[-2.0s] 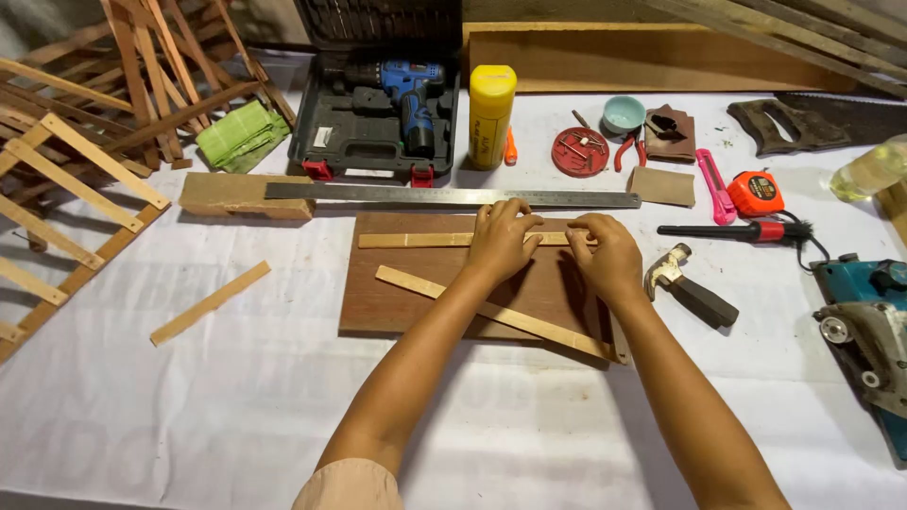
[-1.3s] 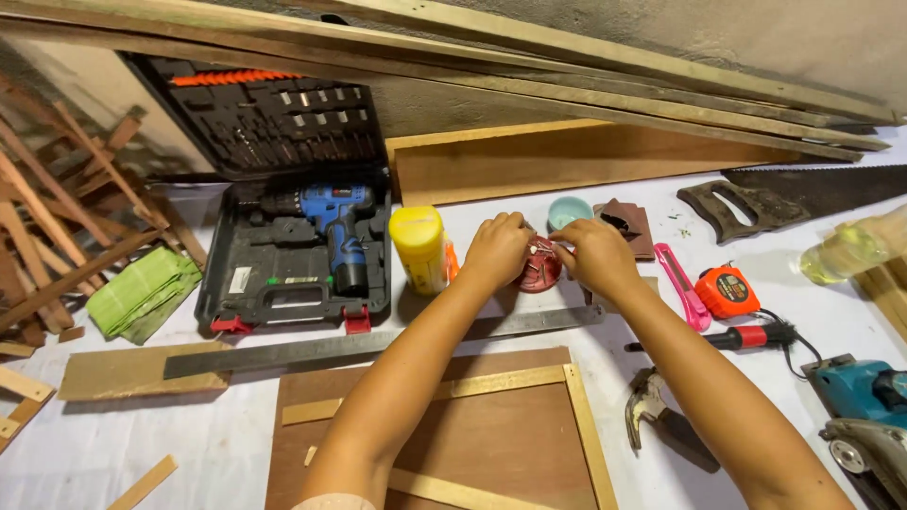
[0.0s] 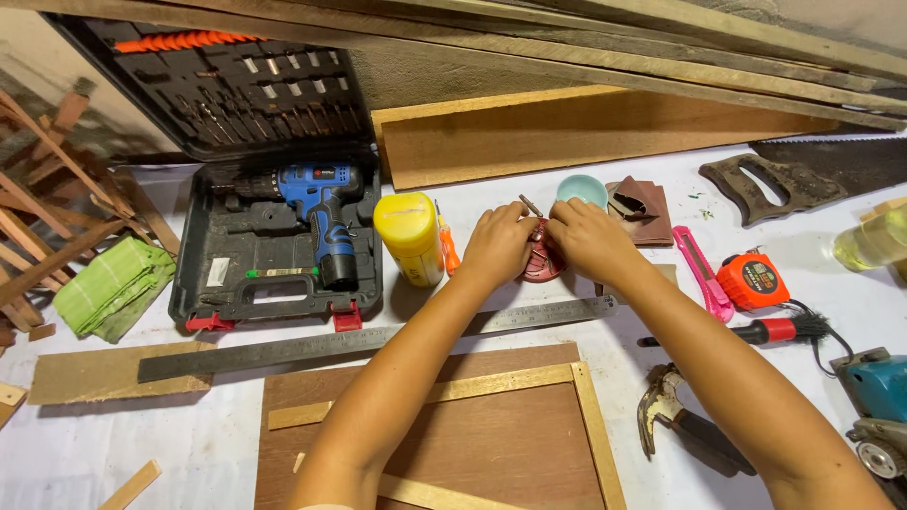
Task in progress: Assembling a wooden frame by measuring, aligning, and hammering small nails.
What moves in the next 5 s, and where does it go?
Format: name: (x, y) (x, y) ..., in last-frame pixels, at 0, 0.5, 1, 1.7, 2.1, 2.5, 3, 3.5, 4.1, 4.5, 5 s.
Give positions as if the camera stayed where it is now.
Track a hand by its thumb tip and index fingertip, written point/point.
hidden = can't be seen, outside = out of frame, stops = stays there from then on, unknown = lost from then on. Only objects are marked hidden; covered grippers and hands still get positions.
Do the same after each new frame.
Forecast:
claw hammer with black handle: (687, 422) (687, 422) (687, 422) (687, 422) (687, 422) (687, 422) (687, 422) (687, 422) (687, 422) (687, 422) (676, 399)
small nail: hidden hidden (539, 237) (564, 288) (579, 371) (574, 374) (572, 375) (575, 380) (579, 378) (577, 375) (574, 371)
left hand: (528, 239)/(534, 226) (537, 250)/(534, 242) (522, 243)/(518, 242) (560, 290)/(558, 291) (573, 388)/(570, 367) (579, 401)/(571, 376) (576, 398)/(570, 373) (578, 400)/(570, 376) (582, 398)/(571, 375) (595, 381)/(588, 356) (677, 430)/(680, 393)
right hand: (555, 240)/(552, 232) (544, 250)/(554, 242) (549, 247)/(545, 233) (574, 301)/(570, 291) (600, 369)/(593, 352) (589, 383)/(591, 376) (582, 387)/(584, 376) (585, 396)/(581, 388) (589, 394)/(582, 385) (647, 413)/(640, 388) (686, 442)/(691, 409)

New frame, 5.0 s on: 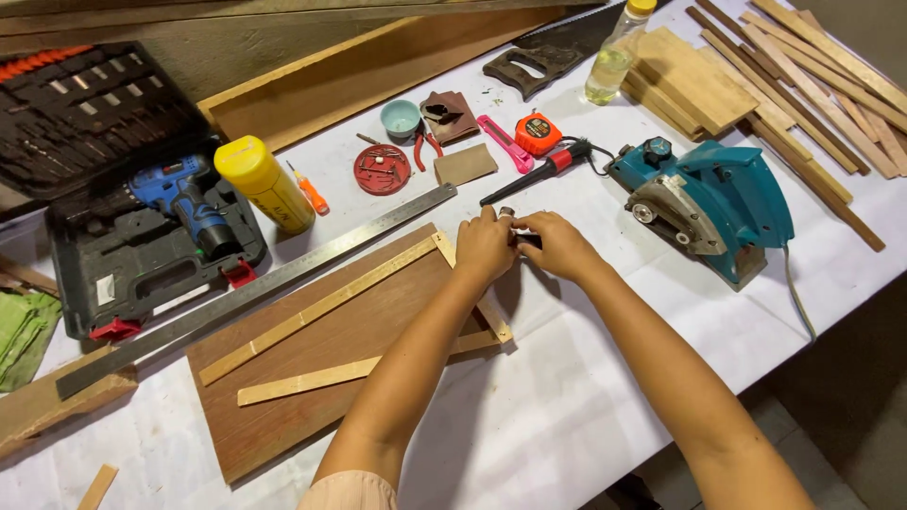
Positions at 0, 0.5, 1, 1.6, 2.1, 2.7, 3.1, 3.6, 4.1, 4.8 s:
claw hammer with black handle: (522, 237) (517, 226) (470, 224) (475, 222) (469, 221) (463, 230) (461, 232) (471, 219) (474, 218) (458, 248)
left hand: (517, 248)/(510, 223) (501, 206)/(504, 190) (432, 247)/(432, 236) (459, 250)/(447, 244) (463, 252)/(442, 241) (453, 251)/(438, 240) (456, 251)/(439, 240) (447, 259)/(436, 242) (461, 249)/(441, 231) (459, 252)/(438, 236)
right hand: (520, 249)/(516, 227) (514, 239)/(512, 212) (468, 237)/(465, 205) (471, 232)/(468, 204) (463, 235)/(459, 207) (464, 240)/(459, 219) (463, 240)/(458, 222) (469, 228)/(466, 204) (470, 229)/(470, 206) (463, 254)/(448, 234)

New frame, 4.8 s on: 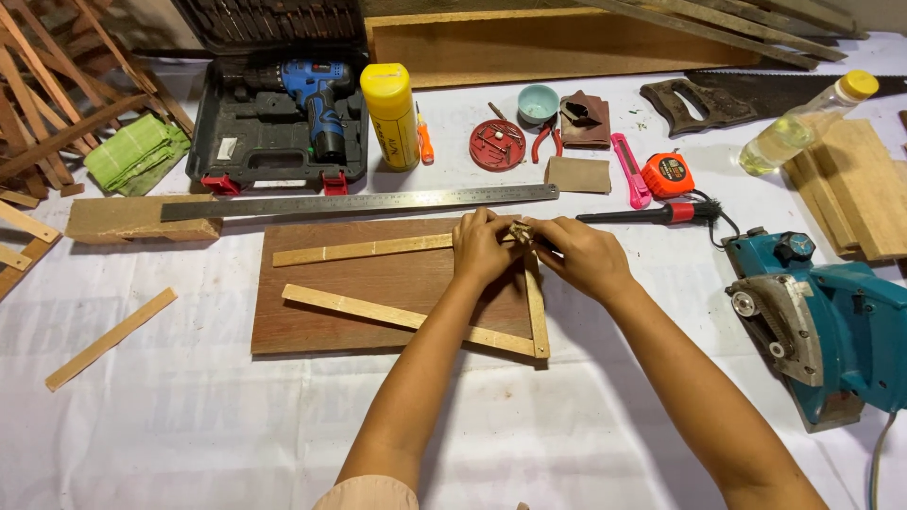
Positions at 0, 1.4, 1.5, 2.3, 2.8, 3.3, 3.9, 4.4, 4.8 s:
claw hammer with black handle: (536, 238) (564, 208) (562, 210) (560, 226) (602, 230) (655, 252) (667, 276) stops
wooden frame piece of nailed strips: (411, 319) (411, 319) (411, 319) (411, 319) (411, 319) (411, 319) (411, 319) (431, 324) (438, 319)
left hand: (529, 246)/(516, 222) (532, 244)/(517, 224) (532, 245)/(517, 224) (534, 247)/(520, 224) (549, 227)/(546, 206) (639, 253)/(634, 241) (579, 245)/(582, 234) (463, 243)/(463, 230) (470, 235)/(471, 222)
right hand: (535, 247)/(530, 222) (554, 217)/(561, 193) (553, 221)/(561, 200) (552, 237)/(558, 217) (595, 240)/(601, 212) (654, 271)/(668, 246) (604, 252)/(607, 235) (514, 240)/(515, 213) (522, 229)/(528, 209)

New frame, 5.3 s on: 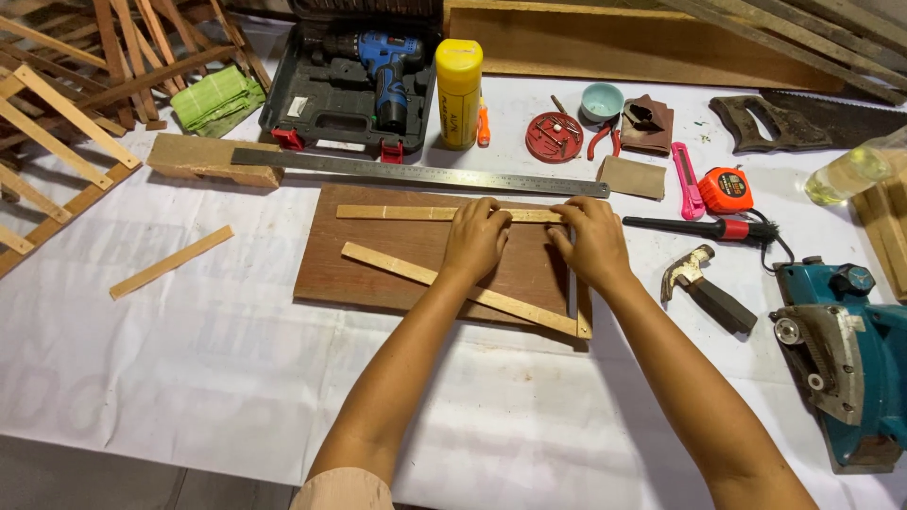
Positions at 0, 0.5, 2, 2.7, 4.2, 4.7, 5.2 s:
short wooden slat: (172, 262) (172, 262) (165, 249) (185, 243) (506, 216) (512, 258) (523, 264)
long wooden strip with pencil marks: (451, 214) (443, 207) (443, 207) (443, 207) (443, 207) (443, 207) (431, 212)
wooden frame piece of nailed strips: (471, 293) (470, 290) hidden hidden (440, 298) stops
left hand: (508, 230)/(507, 218) (473, 278)/(462, 274) (113, 271)/(102, 263) (136, 256)/(135, 254) (501, 216)/(469, 155) (503, 225)/(492, 179) (485, 220)/(490, 192)
right hand: (552, 233)/(556, 209) (491, 315)/(484, 292) (115, 268)/(103, 251) (129, 254)/(128, 244) (503, 238)/(503, 229) (501, 258)/(503, 229) (519, 253)/(524, 224)

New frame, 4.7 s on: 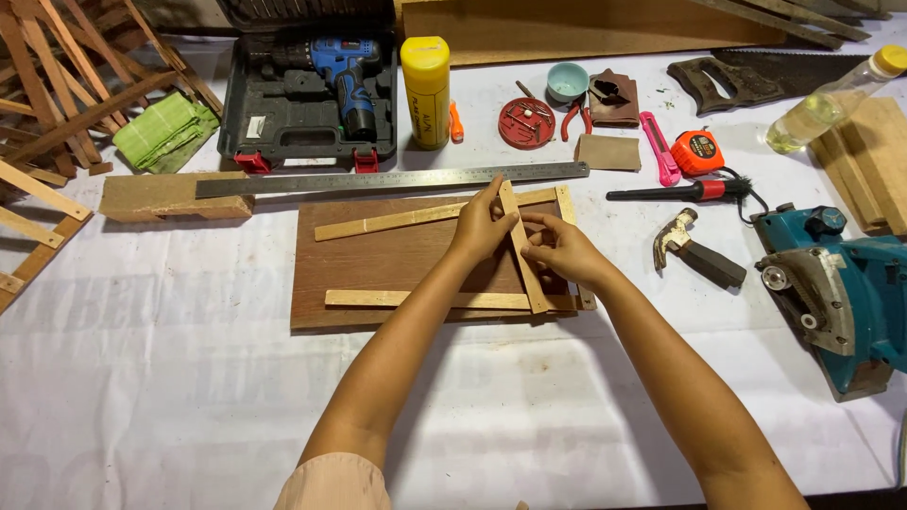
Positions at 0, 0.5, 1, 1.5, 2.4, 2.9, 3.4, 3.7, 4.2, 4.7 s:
short wooden slat: (522, 248) (533, 252) stops
long wooden strip with pencil marks: (437, 214) (434, 214) (437, 209) (439, 209) (443, 208) (447, 206) (468, 198) stops
left hand: (516, 218)/(498, 173) (497, 215)/(498, 186) (501, 202)/(506, 186) (505, 201)/(508, 186) (512, 199)/(512, 187) (539, 196)/(544, 171) (569, 124)/(572, 112) (542, 86)/(548, 74) (525, 98)/(533, 93) (527, 134)/(534, 105)
right hand: (524, 251)/(519, 221) (539, 243)/(537, 214) (518, 244)/(529, 204) (519, 243)/(531, 204) (519, 245)/(531, 207) (543, 228)/(555, 196) (604, 135)/(604, 115) (572, 97)/(568, 83) (546, 105)/(540, 94) (546, 128)/(536, 111)

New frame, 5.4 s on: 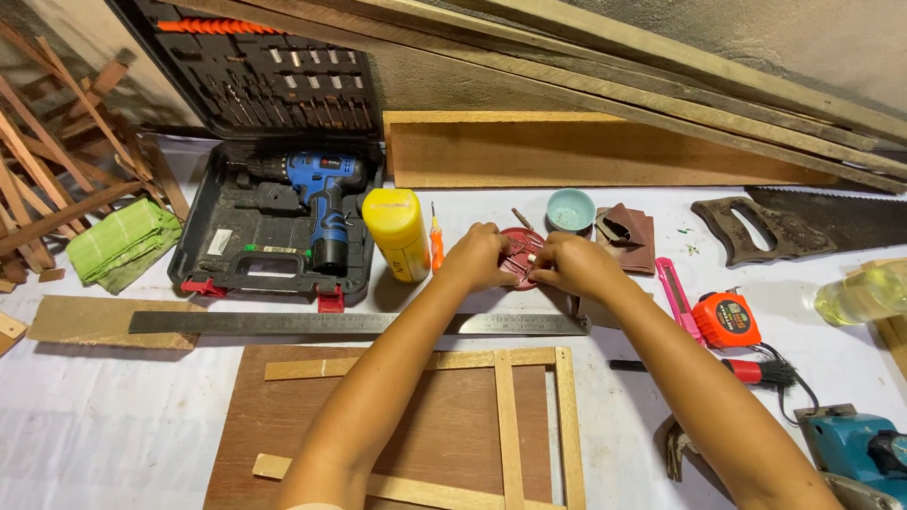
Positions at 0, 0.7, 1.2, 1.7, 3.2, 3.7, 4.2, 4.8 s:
long wooden strip with pencil marks: (432, 361) (432, 361) (432, 361) (432, 361) (398, 364) (396, 362) stops
small nail: hidden hidden hidden (541, 253) (494, 367) (485, 362) (478, 372) (480, 362)
left hand: (513, 283)/(504, 257) (503, 274)/(509, 253) (507, 272)/(522, 249) (506, 269)/(514, 248) (478, 381)/(481, 351) (475, 373)/(477, 352) stops
right hand: (535, 278)/(539, 267) (547, 256)/(540, 248) (540, 263)/(546, 257) (536, 259)/(546, 255) (501, 368)/(499, 364) (492, 365)/(493, 356) (482, 382)/(487, 372) (485, 372)/(493, 366)

